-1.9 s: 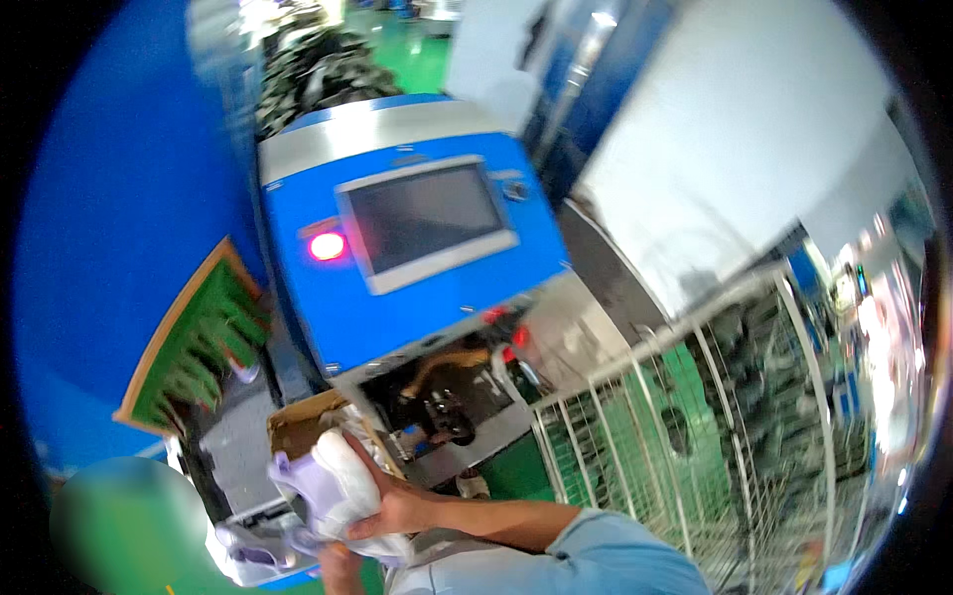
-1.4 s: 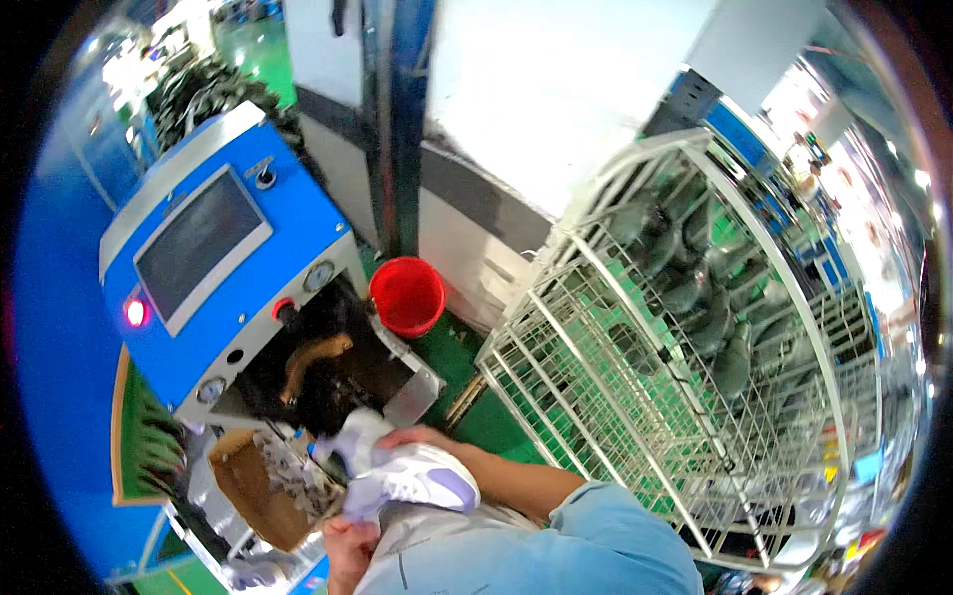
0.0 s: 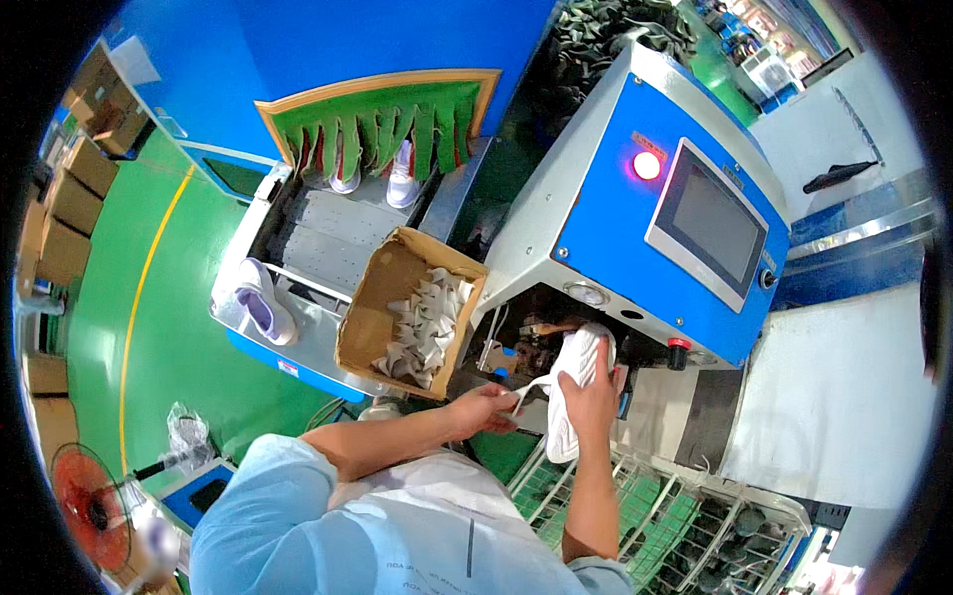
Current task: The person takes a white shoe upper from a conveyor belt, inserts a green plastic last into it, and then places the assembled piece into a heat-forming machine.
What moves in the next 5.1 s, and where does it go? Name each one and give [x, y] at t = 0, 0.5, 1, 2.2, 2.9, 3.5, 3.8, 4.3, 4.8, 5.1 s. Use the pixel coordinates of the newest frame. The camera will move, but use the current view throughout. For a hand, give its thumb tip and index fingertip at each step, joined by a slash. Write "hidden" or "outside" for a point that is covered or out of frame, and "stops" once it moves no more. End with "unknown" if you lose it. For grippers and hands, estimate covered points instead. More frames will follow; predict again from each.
white and lilac sneaker: [578, 391] [540, 453] [559, 448] [571, 412] [459, 426] [451, 425] [328, 301] [263, 331] outside hidden
white and lilac sneaker: [261, 302] [261, 302] [261, 302] [261, 302] hidden hidden hidden [246, 346] outside hidden
dark green plastic shoe last: hidden hidden hidden hidden [580, 476] outside hidden hidden hidden hidden
left hand: [516, 396]/[515, 404] [512, 464]/[500, 431] [515, 451]/[497, 446] [517, 411]/[514, 433] [436, 409]/[443, 404] [413, 399]/[421, 382] [292, 353]/[298, 336] [264, 374]/[256, 375] outside [227, 459]/[225, 458]
right hand: [564, 380]/[609, 342] [556, 451]/[545, 427] [562, 444]/[591, 414] [549, 431]/[597, 411] [542, 515]/[585, 497] outside outside [586, 455]/[590, 433] [517, 406]/[515, 386] [575, 353]/[596, 329]

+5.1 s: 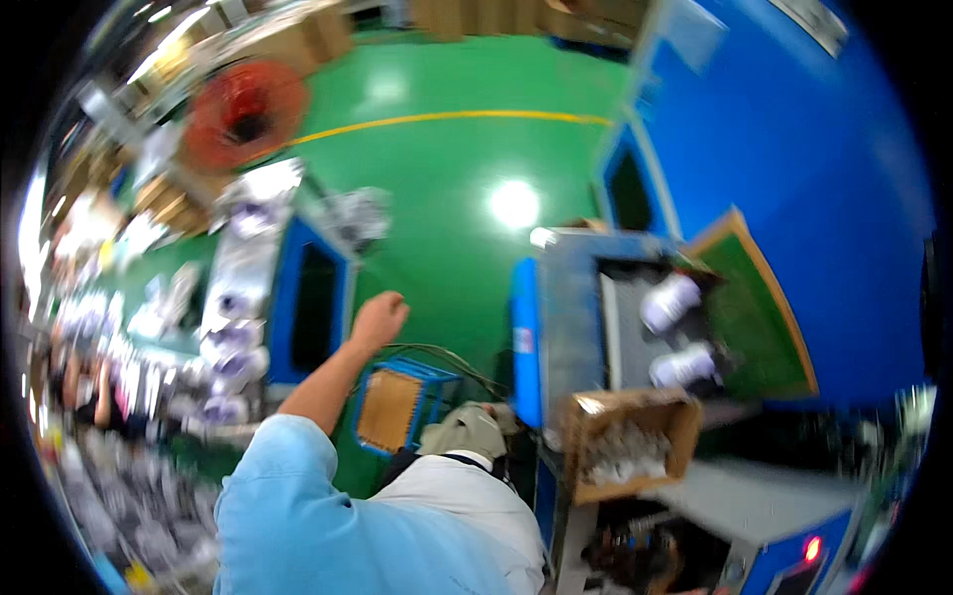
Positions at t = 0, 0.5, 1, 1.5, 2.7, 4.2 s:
white and lilac sneaker: [683, 366] [686, 359] [665, 392] [621, 591] [611, 586] [535, 519]
dark green plastic shoe last: hidden [695, 356] hidden hidden hidden outside
left hand: [402, 309]/[397, 303] [675, 384]/[676, 358] [646, 395]/[653, 384] [612, 564]/[611, 552] [590, 561]/[584, 563] [554, 506]/[548, 506]
right hand: [708, 585]/[723, 584] [719, 573]/[746, 587] [683, 540]/[722, 560] [599, 594]/outside [621, 576]/[659, 587] outside

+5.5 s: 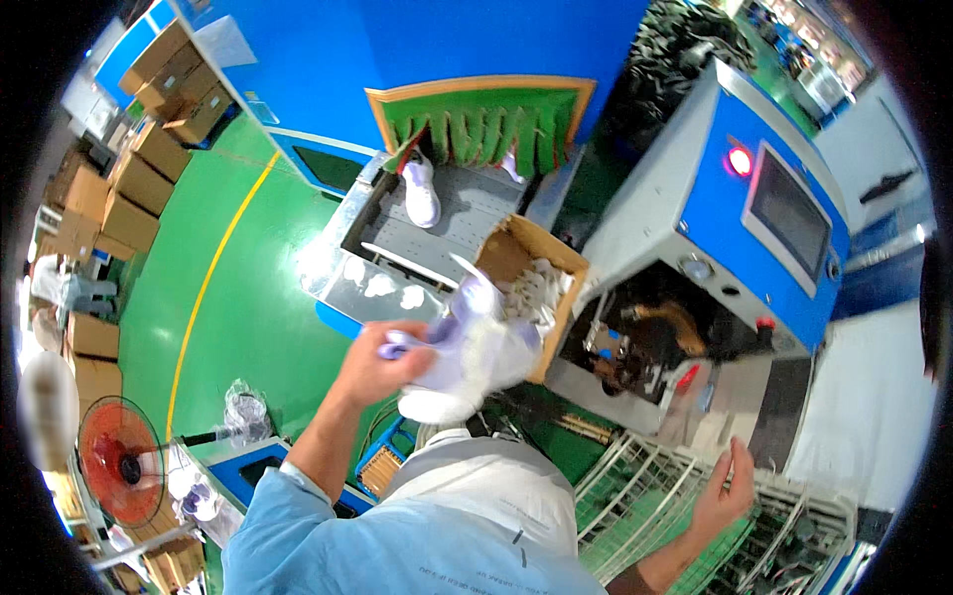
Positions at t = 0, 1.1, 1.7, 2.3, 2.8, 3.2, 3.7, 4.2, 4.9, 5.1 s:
white and lilac sneaker: [465, 357] [373, 283] stops
white and lilac sneaker: [420, 192] [442, 209] [527, 347] [630, 442] [633, 445] [663, 384] [661, 366] [604, 447] [553, 428] [579, 470]
dark green plastic shoe last: hidden hidden hidden hidden hidden hidden hidden hidden [677, 584] outside
small grey plastic insert: hidden hidden hidden hidden [604, 408] [613, 384] [540, 332] hidden hidden hidden
left hand: [432, 358]/[425, 351] [440, 225]/[438, 229] [562, 402]/[563, 355] [585, 430]/[580, 447] [604, 419]/[598, 402] [618, 390]/[617, 392] [557, 341]/[548, 354] [607, 408]/[602, 451] [542, 398]/[540, 400] [576, 433]/[574, 432]
right hand: [733, 460]/[744, 445] [684, 265]/[722, 242] [506, 384]/[499, 335] [638, 438]/[647, 391] [640, 444]/[669, 408] [654, 373]/[690, 338] [651, 358]/[689, 331] [594, 473]/[632, 443] outside outside

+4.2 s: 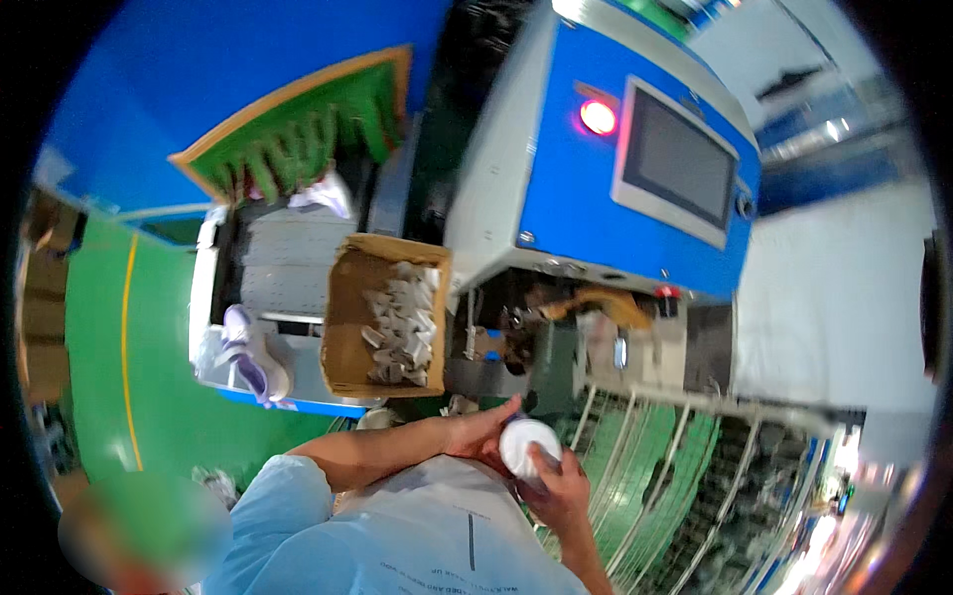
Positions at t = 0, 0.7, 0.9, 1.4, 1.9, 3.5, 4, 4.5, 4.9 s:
white and lilac sneaker: [529, 448] [461, 419] [502, 448] [520, 463] [328, 351] hidden hidden hidden hidden
white and lilac sneaker: [323, 195] [323, 195] [323, 195] [323, 195] [323, 195] [323, 195] [311, 214] [444, 402] [546, 456]
dark green plastic shoe last: hidden [661, 546] outside outside hidden hidden hidden hidden hidden
left hand: [520, 406]/[532, 442] [454, 407]/[455, 405] [501, 430]/[500, 426] [514, 455]/[510, 446] [303, 418]/[301, 400] [334, 282]/[308, 278] [313, 246]/[306, 225] [421, 400]/[396, 350] [485, 423]/[468, 422]
right hand: [529, 472]/[557, 435] [619, 573]/[646, 559] outside outside [688, 550]/[696, 541] [579, 260]/[617, 225] [559, 290]/[604, 256] [439, 412]/[502, 321] [518, 435]/[551, 366]

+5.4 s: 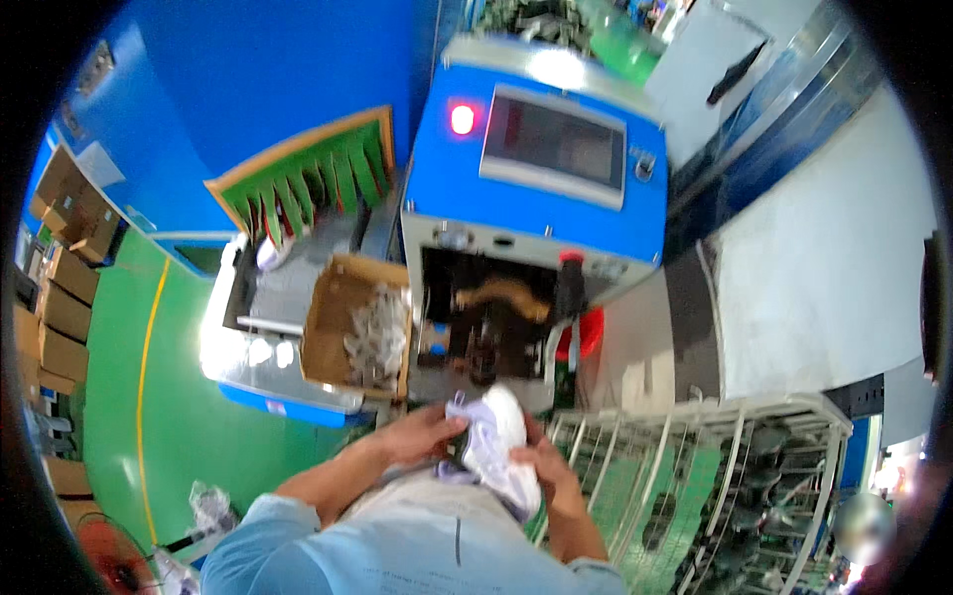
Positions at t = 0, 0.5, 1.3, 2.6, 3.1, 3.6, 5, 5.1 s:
white and lilac sneaker: [496, 449] [526, 386] [507, 339] [458, 448] [482, 469] [290, 300] [235, 354] [235, 354]
white and lilac sneaker: [272, 251] [272, 251] [272, 251] hidden hidden hidden [423, 380] [439, 392]
small grey plastic insert: hidden [484, 404] [387, 367] hidden hidden hidden hidden hidden
left hand: [461, 417]/[469, 421] [482, 414]/[485, 403] [397, 372]/[397, 389] [458, 422]/[460, 418] [480, 450]/[481, 443] [257, 344]/[262, 341] [331, 392]/[360, 341] [356, 418]/[375, 367]
right hand: [508, 455]/[509, 405] [534, 379]/[563, 351] [498, 343]/[541, 303] outside outside [636, 576]/[659, 565] [380, 372]/[393, 325] [407, 371]/[405, 350]

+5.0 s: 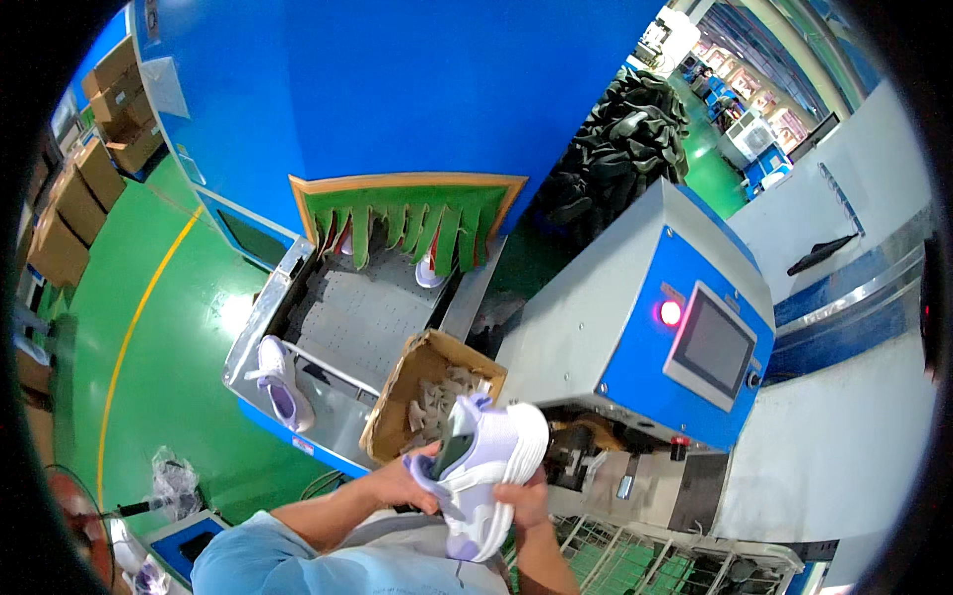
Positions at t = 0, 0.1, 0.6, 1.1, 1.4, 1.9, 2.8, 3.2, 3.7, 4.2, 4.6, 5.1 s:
white and lilac sneaker: [280, 382] [280, 382] [280, 382] [280, 382] [280, 382] [280, 382] hidden hidden hidden hidden [255, 380] [202, 578]
white and lilac sneaker: [484, 473] [497, 490] [547, 554] [578, 525] [586, 491] [578, 472] [474, 538] [465, 498] [497, 537] [411, 464] [302, 379] [219, 548]
dark green plastic shoe last: [454, 451] [468, 454] [528, 538] hidden hidden hidden [551, 482] outside outside hidden hidden hidden
small grey plastic insert: hidden hidden hidden [533, 513] [528, 491] [472, 451] hidden hidden hidden hidden hidden hidden
left hand: [444, 510]/[463, 449] [456, 529]/[470, 475] [510, 542]/[504, 549] [532, 522]/[529, 510] [534, 491]/[534, 493] [479, 459]/[472, 470] [488, 521]/[489, 528] [483, 502]/[474, 501] [524, 557]/[516, 548] [375, 478]/[380, 461] [306, 417]/[293, 416] [228, 586]/[220, 590]
right hand: [486, 490]/[502, 443] [509, 492]/[502, 466] [561, 554]/[570, 512] [589, 521]/[608, 491] [581, 480]/[619, 448] [571, 461]/[606, 437] [550, 494]/[556, 482] outside unknown

